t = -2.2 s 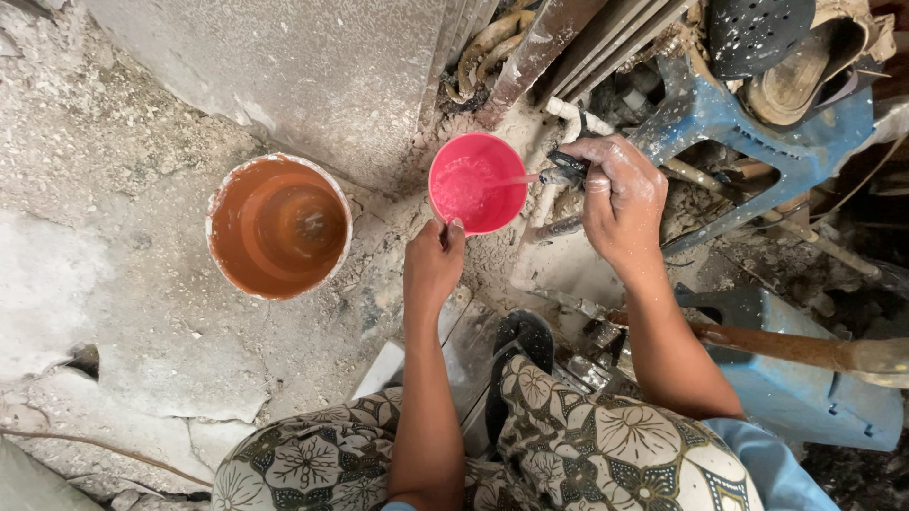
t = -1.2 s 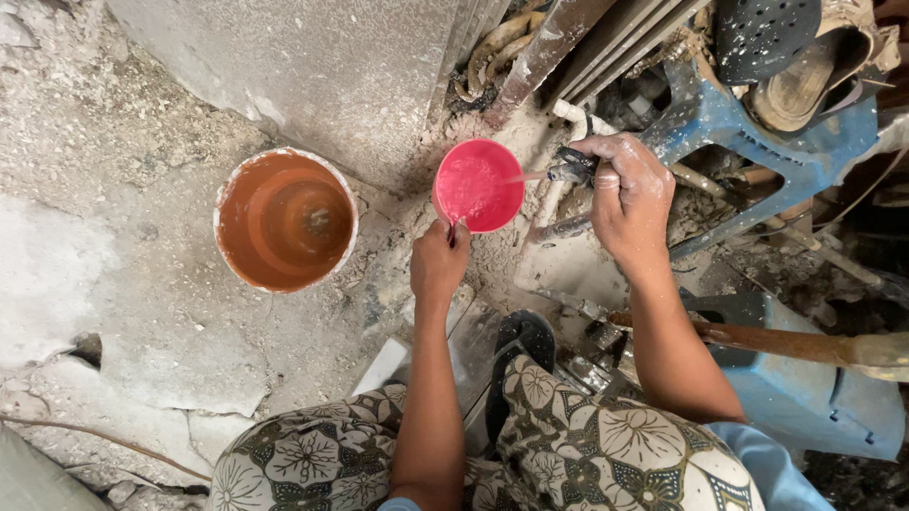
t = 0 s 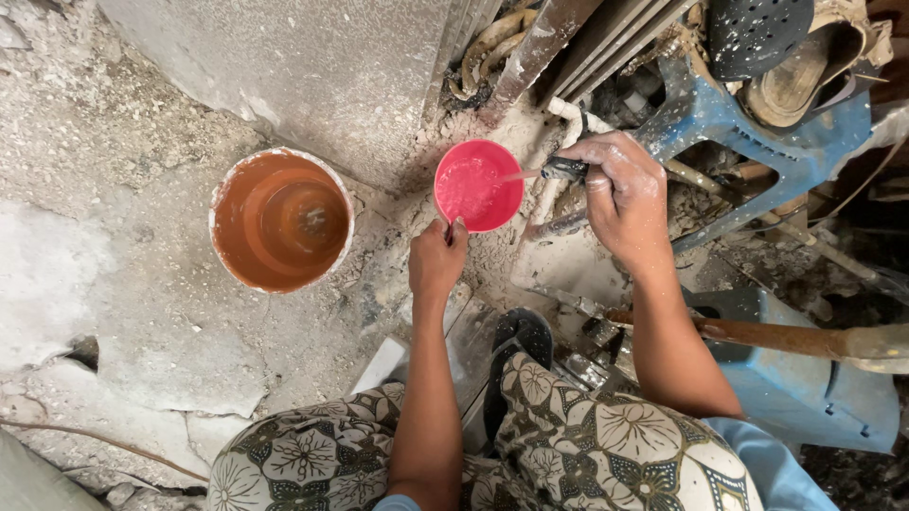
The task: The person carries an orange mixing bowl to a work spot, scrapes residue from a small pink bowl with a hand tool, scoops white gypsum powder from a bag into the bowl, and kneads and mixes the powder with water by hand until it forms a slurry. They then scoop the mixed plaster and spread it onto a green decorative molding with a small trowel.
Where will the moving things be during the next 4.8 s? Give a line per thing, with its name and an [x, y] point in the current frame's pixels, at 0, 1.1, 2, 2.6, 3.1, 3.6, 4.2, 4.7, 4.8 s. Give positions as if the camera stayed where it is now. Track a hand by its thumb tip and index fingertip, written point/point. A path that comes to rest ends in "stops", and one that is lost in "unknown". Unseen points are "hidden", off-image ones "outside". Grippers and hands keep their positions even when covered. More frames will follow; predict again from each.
pink plastic water dipper: [479, 185] [477, 186] [177, 282] [207, 226] hidden hidden hidden outside outside
orange mixing bowl: [281, 220] [281, 220] [281, 220] [281, 220] [281, 220] [281, 220] [271, 228] [258, 399] [149, 503]
black tap handle: [568, 168] [588, 181] [588, 181] [588, 181] [588, 181] [588, 181] hidden hidden hidden
left hand: [460, 223]/[452, 242] [458, 225]/[449, 243] [258, 290]/[250, 298] [276, 263]/[264, 253] unknown
right hand: [596, 167]/[568, 153] [616, 171]/[591, 198] [357, 261]/[345, 257] [442, 192]/[429, 183] [490, 227]/[475, 212] [439, 193]/[428, 196] [304, 188]/[327, 192] [358, 260]/[367, 260] [309, 278]/[329, 273]

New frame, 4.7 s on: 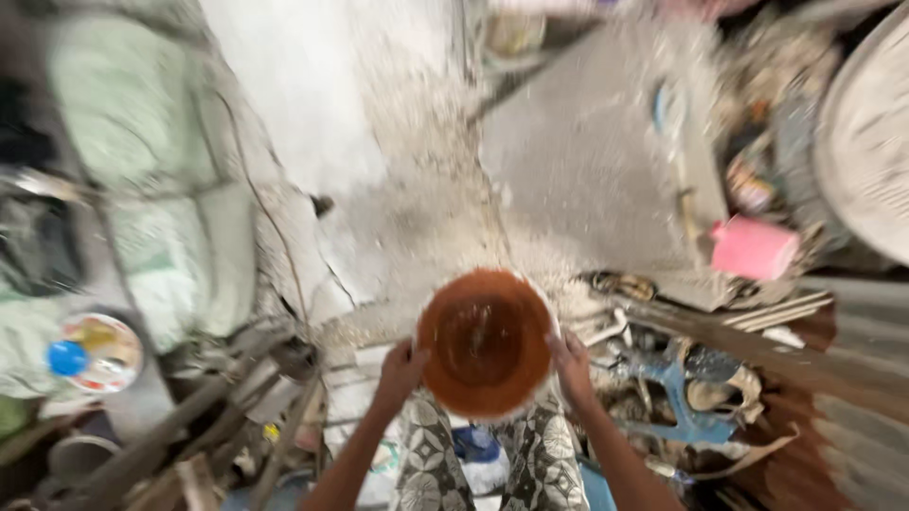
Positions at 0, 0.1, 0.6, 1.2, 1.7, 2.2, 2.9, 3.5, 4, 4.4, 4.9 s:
orange mixing bowl: [484, 343] [485, 357] [398, 173] outside outside outside outside outside outside outside outside
left hand: [428, 344]/[429, 350] [414, 360]/[419, 366] [275, 199]/[279, 236] outside outside outside outside outside outside outside outside
right hand: [549, 334]/[544, 332] [561, 341]/[558, 340] [530, 146]/[550, 165] outside outside outside outside outside outside outside outside

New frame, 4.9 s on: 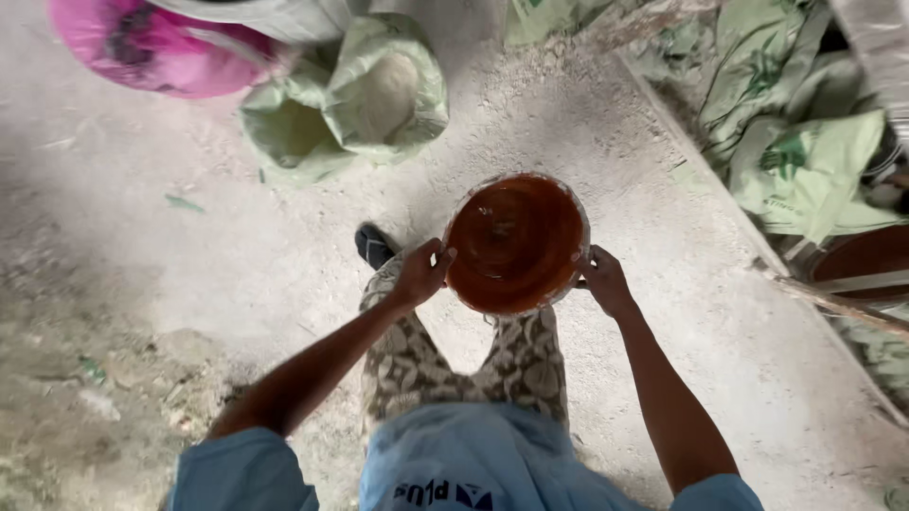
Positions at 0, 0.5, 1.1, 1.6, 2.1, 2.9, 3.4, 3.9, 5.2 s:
orange mixing bowl: [516, 244] [488, 156] [479, 138] stops
open light green bag of white gypsum powder: [386, 91] [386, 91] [386, 91] [420, 89] [409, 89] [406, 81] [411, 90] [405, 90] [407, 108]
left hand: [455, 251]/[443, 264] [456, 163]/[449, 174] [444, 203]/[449, 187] [359, 100]/[337, 64] [353, 102]/[354, 69] unknown
right hand: [572, 251]/[573, 260] [523, 151]/[529, 160] [475, 97]/[478, 93] [457, 69]/[471, 39] [406, 97]/[413, 95] [403, 85]/[403, 70] [391, 73]/[392, 44] [398, 75]/[399, 62] [420, 77]/[411, 70]

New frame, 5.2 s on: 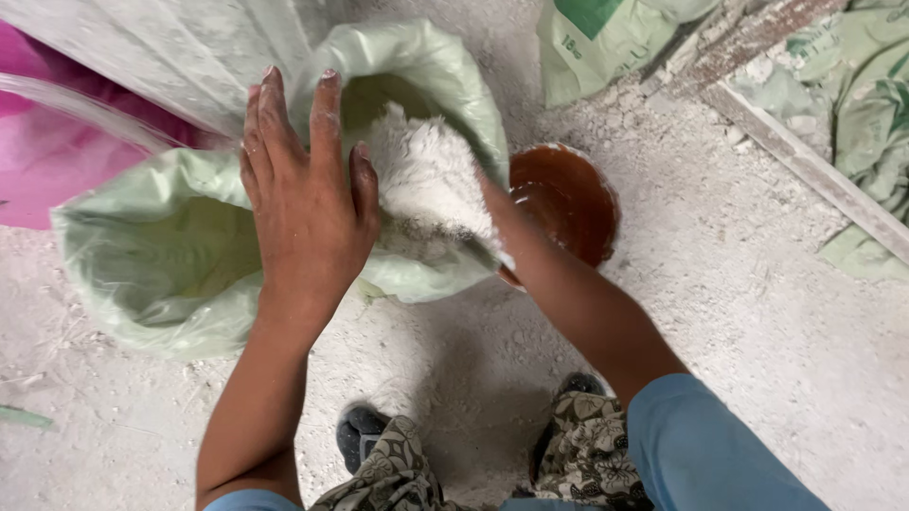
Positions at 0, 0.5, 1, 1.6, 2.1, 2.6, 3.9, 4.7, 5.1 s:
open light green bag of white gypsum powder: [409, 159] [391, 170] [391, 170] [354, 113] [393, 144] [381, 147] [398, 155] [382, 141] [392, 143]
left hand: [358, 157]/[330, 78] [437, 203]/[421, 159] [367, 169]/[300, 95] [238, 105]/[157, 57] [335, 140]/[275, 73] [328, 143]/[258, 76] [326, 142]/[264, 79] [306, 133]/[267, 70] [330, 139]/[295, 77]
right hand: [423, 152]/[406, 151] [555, 173]/[543, 169] [560, 174]/[557, 168] [430, 101]/[443, 98] [419, 221]/[428, 205] [366, 141]/[381, 103] [563, 170]/[549, 165] [363, 138]/[377, 112] [364, 163]/[379, 141]

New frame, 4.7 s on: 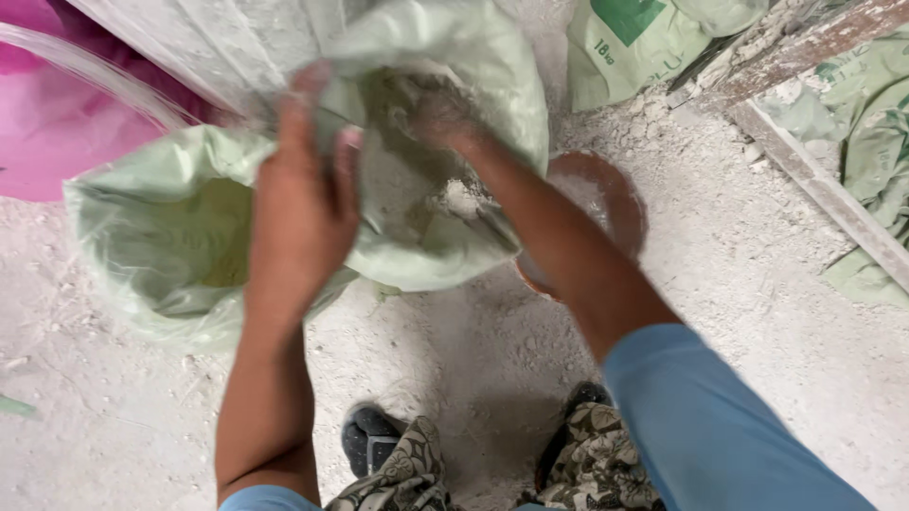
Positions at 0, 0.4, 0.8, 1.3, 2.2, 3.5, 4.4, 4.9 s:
open light green bag of white gypsum powder: [430, 145] [441, 148] [450, 151] [443, 170] [426, 148] [445, 169] [436, 168] [454, 150]
left hand: [351, 131]/[316, 60] [376, 139]/[345, 70] [395, 132]/[356, 66] [417, 154]/[363, 93] [342, 164]/[300, 86] [395, 153]/[348, 94] [380, 144]/[340, 91] [382, 158]/[356, 92]
right hand: [385, 135]/[399, 108] [382, 161]/[398, 138] [420, 197]/[427, 177] [548, 178]/[551, 168] [547, 72]/[550, 87] [471, 196]/[469, 189] [550, 172]/[548, 169] [477, 142]/[494, 120]

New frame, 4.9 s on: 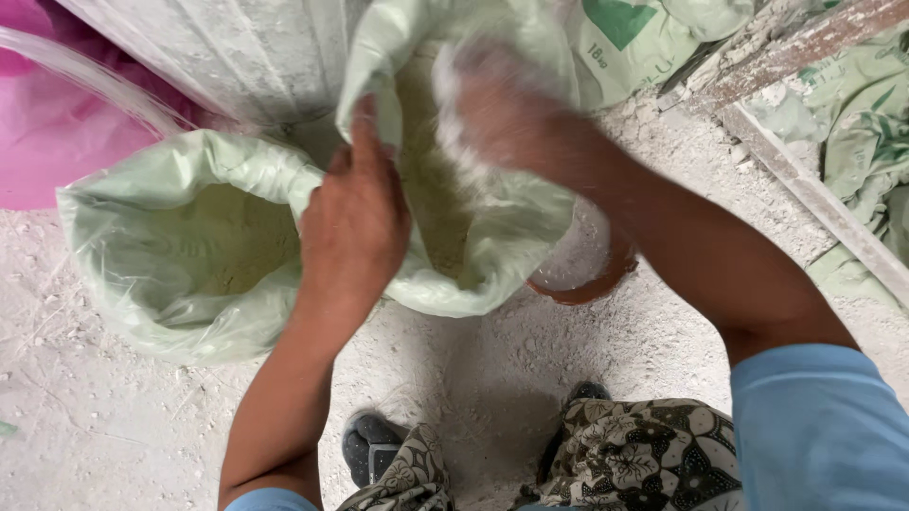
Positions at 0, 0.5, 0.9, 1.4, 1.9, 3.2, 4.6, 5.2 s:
orange mixing bowl: [581, 241] [581, 241] [581, 241] [581, 241] [581, 241] [581, 241] [581, 241] [615, 280]
open light green bag of white gypsum powder: [457, 153] [457, 159] [453, 171] [439, 175] [445, 169] [452, 164] [377, 172] [377, 172]
left hand: [383, 162]/[356, 94] [405, 170]/[384, 104] [413, 159]/[387, 96] [406, 159]/[383, 96] [412, 160]/[387, 98] [435, 172]/[411, 105] [501, 291]/[468, 259] [553, 274]/[528, 291]
right hand: [474, 144]/[490, 123] [407, 187]/[417, 169] [442, 210]/[444, 200] [562, 216]/[561, 214] [527, 192]/[518, 179] [412, 213]/[411, 200] [569, 227]/[569, 218] [652, 249]/[652, 264]

